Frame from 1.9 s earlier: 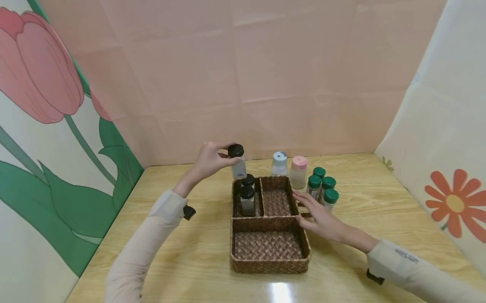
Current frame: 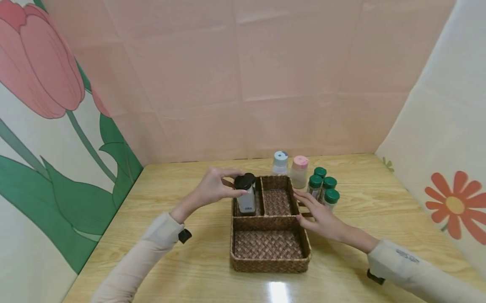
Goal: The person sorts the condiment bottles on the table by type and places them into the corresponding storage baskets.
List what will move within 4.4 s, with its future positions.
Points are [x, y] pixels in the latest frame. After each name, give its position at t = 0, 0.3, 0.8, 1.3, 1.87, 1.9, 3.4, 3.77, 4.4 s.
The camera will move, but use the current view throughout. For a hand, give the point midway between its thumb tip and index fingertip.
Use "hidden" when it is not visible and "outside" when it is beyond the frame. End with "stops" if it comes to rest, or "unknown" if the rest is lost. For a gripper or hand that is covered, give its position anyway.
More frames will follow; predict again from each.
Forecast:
black-capped spice jar: [245, 194] [246, 198] [249, 202] [250, 204] stops
left hand: [259, 184] [261, 188] [263, 194] [265, 201] [265, 204] [265, 205] [263, 207] [261, 206] [256, 203]

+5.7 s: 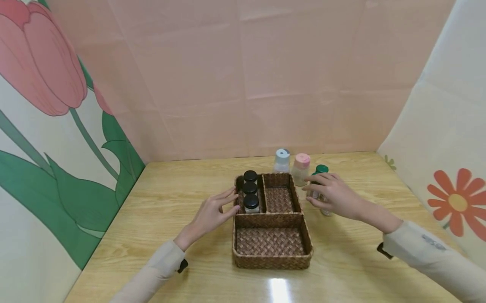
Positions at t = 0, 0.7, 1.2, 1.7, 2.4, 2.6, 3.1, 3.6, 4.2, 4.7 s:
green-capped spice bottle: [327, 208] [327, 208] [331, 201] [330, 201] [327, 198] [327, 197] [322, 191] [315, 183] [300, 177] [285, 184]
right hand: [318, 195] [337, 192] [340, 196] [340, 195] [338, 192] [338, 191] [333, 183] [325, 173] [308, 169] [291, 176]

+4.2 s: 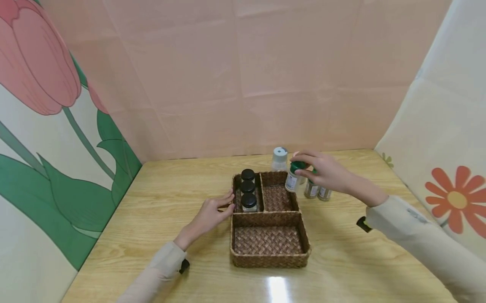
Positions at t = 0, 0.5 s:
green-capped spice bottle: [295, 177] [280, 183]
right hand: [305, 167] [288, 175]

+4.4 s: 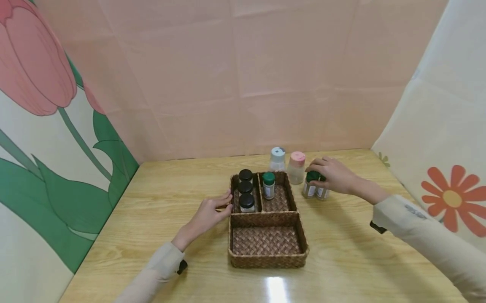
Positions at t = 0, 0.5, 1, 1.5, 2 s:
green-capped spice bottle: [311, 184] [311, 185] [309, 183] [308, 177] [301, 171]
right hand: [320, 177] [320, 179] [320, 174] [319, 168] [312, 161]

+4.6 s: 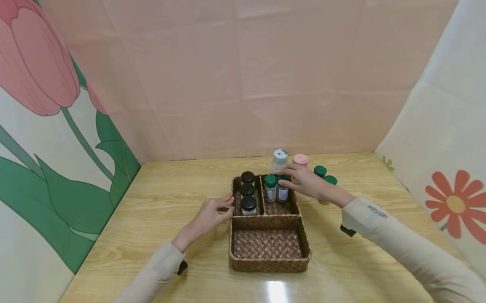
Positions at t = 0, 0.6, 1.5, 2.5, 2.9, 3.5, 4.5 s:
right hand: [290, 180] [299, 179] [317, 175] [334, 179] [333, 180] [337, 182] [332, 182]

